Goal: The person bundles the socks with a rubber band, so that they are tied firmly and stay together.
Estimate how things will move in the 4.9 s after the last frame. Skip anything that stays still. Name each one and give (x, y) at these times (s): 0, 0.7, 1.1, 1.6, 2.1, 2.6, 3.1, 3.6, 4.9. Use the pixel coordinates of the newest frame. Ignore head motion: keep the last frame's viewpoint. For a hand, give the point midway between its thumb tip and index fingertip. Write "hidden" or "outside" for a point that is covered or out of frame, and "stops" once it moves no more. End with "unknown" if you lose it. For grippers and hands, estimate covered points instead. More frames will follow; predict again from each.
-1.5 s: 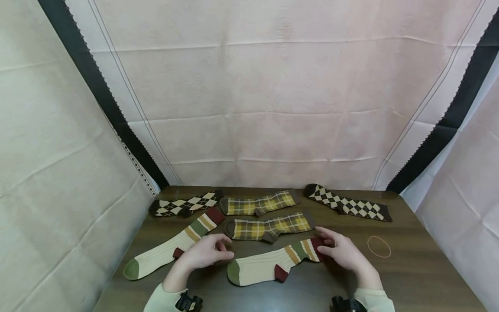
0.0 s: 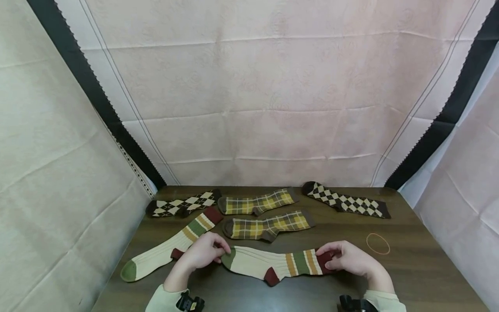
cream striped sock with green toe: (274, 264) (272, 265) (273, 264) (272, 264) (272, 265) (272, 263) (292, 262) stops
left hand: (225, 252) (223, 256) (222, 256) (223, 254) (223, 255) (224, 252) (202, 237) (156, 243) (139, 255)
right hand: (320, 261) (318, 262) (319, 261) (319, 260) (319, 259) (318, 251) (274, 231) (231, 222) (216, 215)

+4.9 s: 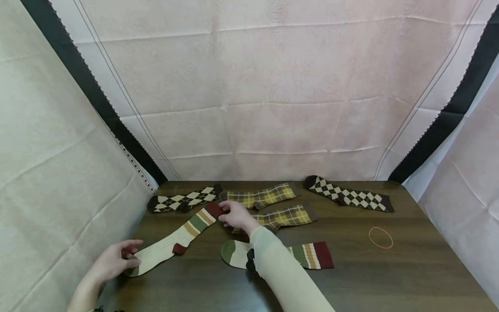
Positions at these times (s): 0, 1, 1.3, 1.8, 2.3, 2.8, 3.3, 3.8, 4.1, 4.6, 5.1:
cream striped sock with green toe: (176, 240) (177, 238) (175, 240) (174, 240) (173, 243) (175, 243) (184, 229) (216, 227) (244, 236) (262, 240) (271, 250)
left hand: (140, 251) (135, 256) (133, 258) (133, 259) (131, 252) (129, 244) (137, 229) (166, 221) (193, 223) (211, 226) (220, 234)
right hand: (217, 211) (214, 215) (216, 214) (214, 219) (216, 212) (216, 212) (225, 204) (262, 211) (287, 219) (306, 227) (316, 236)

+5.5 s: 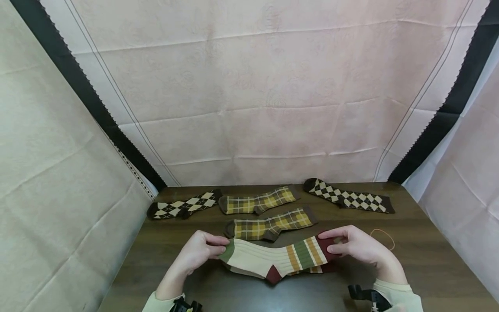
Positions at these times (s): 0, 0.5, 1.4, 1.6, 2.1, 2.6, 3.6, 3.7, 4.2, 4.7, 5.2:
left hand: (226, 246) (227, 248) (226, 251) (226, 253) (226, 254) (226, 254) (226, 259) (226, 259) (224, 255) stops
right hand: (321, 244) (320, 247) (320, 253) (320, 254) (323, 255) (324, 256) (324, 255) (324, 254) (324, 252) stops

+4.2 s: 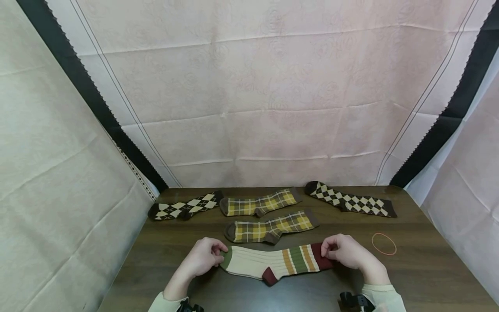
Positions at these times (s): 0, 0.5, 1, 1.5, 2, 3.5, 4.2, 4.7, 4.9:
left hand: (224, 257) (224, 257) (226, 256) (220, 239) (218, 229) (225, 231) (228, 229) stops
right hand: (324, 256) (323, 255) (322, 254) (318, 232) (317, 218) (307, 217) stops

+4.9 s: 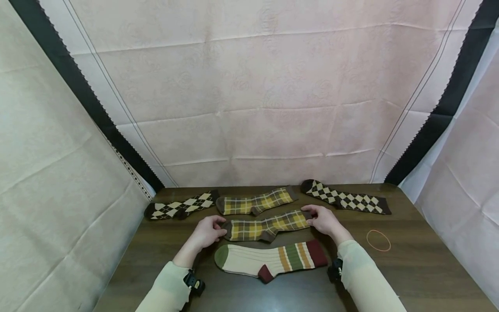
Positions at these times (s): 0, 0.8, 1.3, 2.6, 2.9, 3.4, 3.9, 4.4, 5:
yellow plaid sock: (267, 227) (267, 228) (267, 229) (266, 232) (264, 228) (265, 234) (266, 241) (267, 252) (269, 258)
left hand: (225, 227) (224, 228) (224, 228) (223, 224) (219, 221) (216, 223) (216, 228) (217, 237) (220, 245)
right hand: (302, 216) (302, 217) (303, 217) (302, 216) (303, 212) (307, 220) (310, 234) (312, 242) (313, 246)

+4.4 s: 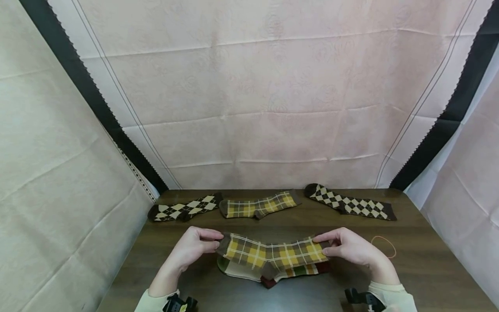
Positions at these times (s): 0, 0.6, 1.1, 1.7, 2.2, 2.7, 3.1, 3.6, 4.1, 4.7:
left hand: (220, 240) (223, 248) (222, 252) (220, 255) (219, 252) (221, 253) (220, 255) (221, 256) stops

